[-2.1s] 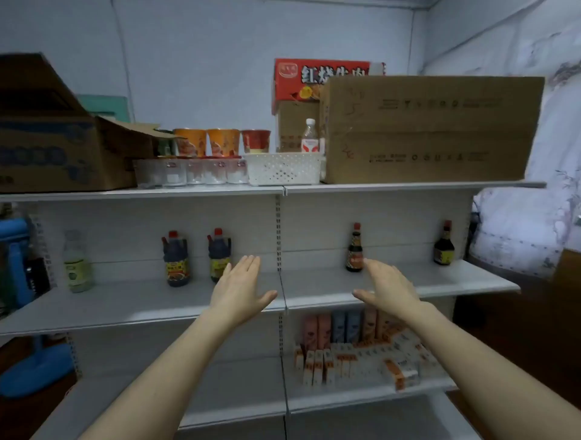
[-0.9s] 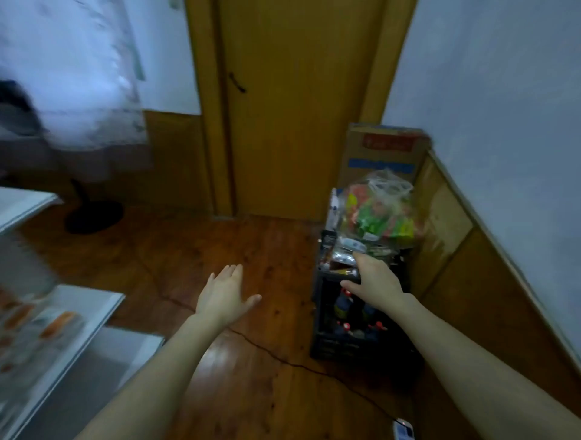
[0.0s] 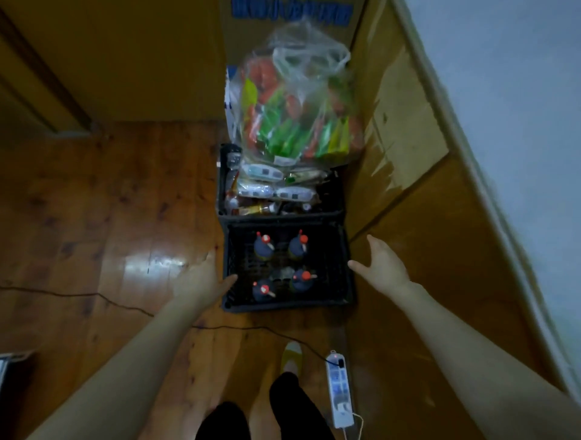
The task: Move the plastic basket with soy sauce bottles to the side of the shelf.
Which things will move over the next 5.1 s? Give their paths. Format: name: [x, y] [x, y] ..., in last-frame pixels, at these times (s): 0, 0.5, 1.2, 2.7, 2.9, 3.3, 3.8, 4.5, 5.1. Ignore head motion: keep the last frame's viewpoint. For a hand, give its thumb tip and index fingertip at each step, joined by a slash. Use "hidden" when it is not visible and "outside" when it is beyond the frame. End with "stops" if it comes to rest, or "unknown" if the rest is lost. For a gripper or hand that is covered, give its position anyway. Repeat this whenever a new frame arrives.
black plastic basket: [287, 265] [287, 265] [288, 270] [91, 323] [11, 415] outside hidden hidden hidden
large soy sauce bottle with sticker on cap: [262, 290] [262, 290] [264, 292] [93, 422] outside outside outside hidden outside
large soy sauce bottle with red cap: [302, 280] [302, 280] [302, 282] [162, 303] [100, 364] outside outside hidden hidden
large soy sauce bottle with sticker on cap: [263, 247] [263, 247] [265, 248] outside outside outside hidden hidden hidden
large soy sauce bottle with red cap: [298, 246] [298, 246] [297, 248] [67, 251] outside outside hidden hidden hidden
left hand: [235, 274]/[210, 248] [238, 270]/[222, 261] [233, 270]/[228, 260] outside outside unknown
right hand: [349, 260]/[370, 232] [330, 256]/[346, 245] [340, 264]/[346, 257] [196, 182]/[193, 173] [97, 218]/[87, 198] outside unknown

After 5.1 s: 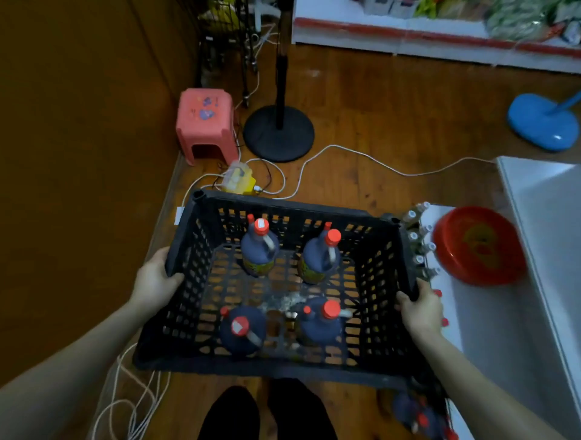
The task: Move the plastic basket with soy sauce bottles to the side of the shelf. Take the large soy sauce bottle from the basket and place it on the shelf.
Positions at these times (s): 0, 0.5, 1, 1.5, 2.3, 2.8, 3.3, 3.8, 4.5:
black plastic basket: [290, 290] [277, 256] [273, 253] [275, 235] stops
large soy sauce bottle with sticker on cap: [242, 329] [250, 280] [248, 273] [251, 251] [253, 250] [258, 244] [265, 209] [343, 113] hidden
large soy sauce bottle with red cap: [320, 321] [297, 276] [289, 270] [291, 250] [290, 249] [289, 248] [308, 224] [454, 164] hidden
large soy sauce bottle with sticker on cap: [260, 248] [259, 231] [257, 231] [259, 214] [260, 212] [260, 212] [260, 212] [260, 212] hidden
large soy sauce bottle with red cap: [320, 257] [300, 236] [293, 235] [294, 217] [295, 215] [295, 215] [295, 215] hidden hidden
left hand: [179, 275]/[170, 249] [212, 247]/[205, 231] [216, 243]/[212, 230] [219, 221]/[217, 209] [252, 255]/[258, 242] [262, 236]/[260, 230] [268, 197]/[264, 188] [365, 82]/[364, 48] unknown
right hand: [400, 296]/[407, 285] [350, 255]/[355, 249] [336, 252]/[341, 247] [336, 232]/[339, 227] [291, 250]/[291, 240] [290, 245]/[290, 239] [312, 221]/[316, 218] [467, 151]/[481, 135] unknown

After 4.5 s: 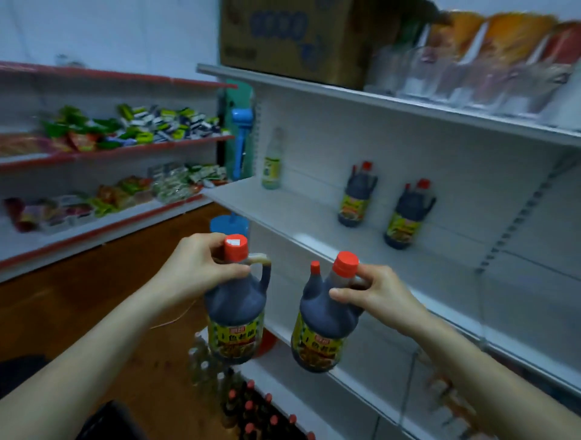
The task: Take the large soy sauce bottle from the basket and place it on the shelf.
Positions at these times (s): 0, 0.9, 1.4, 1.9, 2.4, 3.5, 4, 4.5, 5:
large soy sauce bottle with sticker on cap: [236, 307] [401, 233] [405, 234] [403, 234] [402, 236] [404, 233] [403, 233] [405, 229] [405, 226]
large soy sauce bottle with red cap: [325, 318] [475, 246] [461, 245] [459, 248] [452, 229] [445, 224] stops
left hand: [253, 268]/[245, 254] [416, 212]/[406, 207] [423, 215]/[416, 211] [416, 257]/[395, 220] [406, 258]/[393, 220] [411, 254]/[394, 218] [410, 255]/[391, 219] [411, 250]/[394, 217] [408, 244]/[397, 214]
right hand: [330, 293]/[329, 282] [472, 238]/[477, 237] [463, 237]/[468, 238] [431, 273]/[461, 262] [434, 249]/[456, 239] [432, 246]/[446, 240] [429, 243]/[444, 239] [421, 273]/[442, 269] [434, 277]/[444, 283]

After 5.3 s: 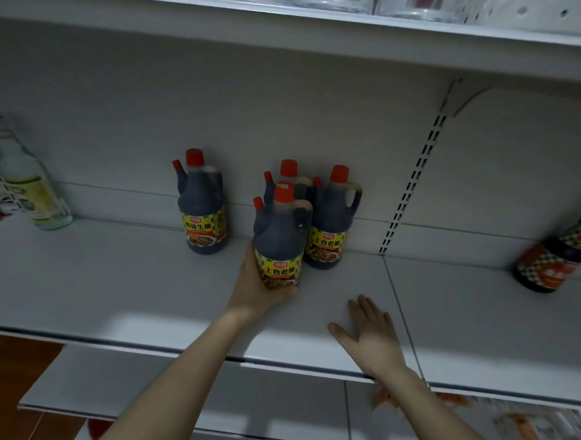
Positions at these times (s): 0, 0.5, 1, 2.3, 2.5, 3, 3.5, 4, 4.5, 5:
left hand: [297, 286]/[263, 239] [292, 292]/[269, 258] [287, 289]/[265, 258] unknown
right hand: [332, 328]/[350, 296] [337, 327]/[351, 295] [334, 326]/[349, 297] outside outside outside outside outside outside unknown

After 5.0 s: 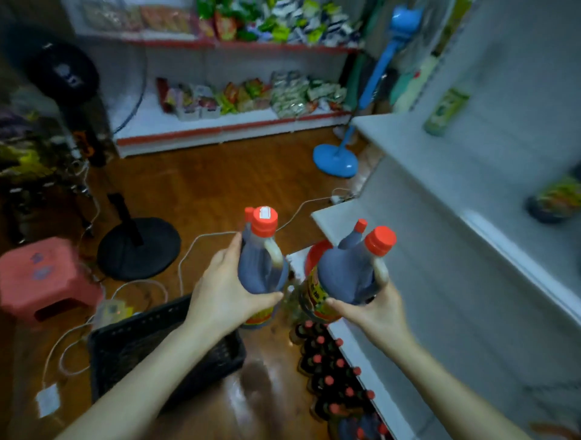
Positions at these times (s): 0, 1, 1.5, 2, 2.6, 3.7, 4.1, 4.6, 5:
large soy sauce bottle with sticker on cap: [261, 269] outside outside outside outside outside outside [580, 277] [580, 274]
large soy sauce bottle with red cap: [345, 277] outside outside outside outside outside outside stops
left hand: [284, 295]/[245, 224] outside outside outside outside outside outside outside outside
right hand: [326, 300]/[354, 247] outside outside outside outside outside outside outside outside

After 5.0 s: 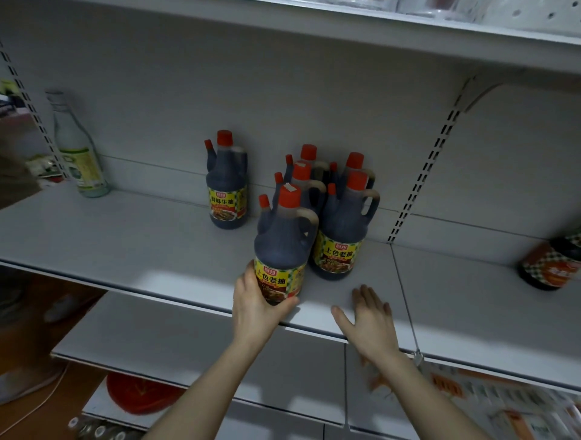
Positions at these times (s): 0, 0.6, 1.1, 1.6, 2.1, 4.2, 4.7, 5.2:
left hand: [299, 299]/[257, 261] [296, 307]/[267, 275] [297, 306]/[265, 275] [284, 318]/[251, 289] outside outside unknown
right hand: [338, 308]/[355, 288] [335, 307]/[356, 298] [335, 307]/[356, 297] [338, 307]/[353, 297] outside/[331, 439] outside unknown

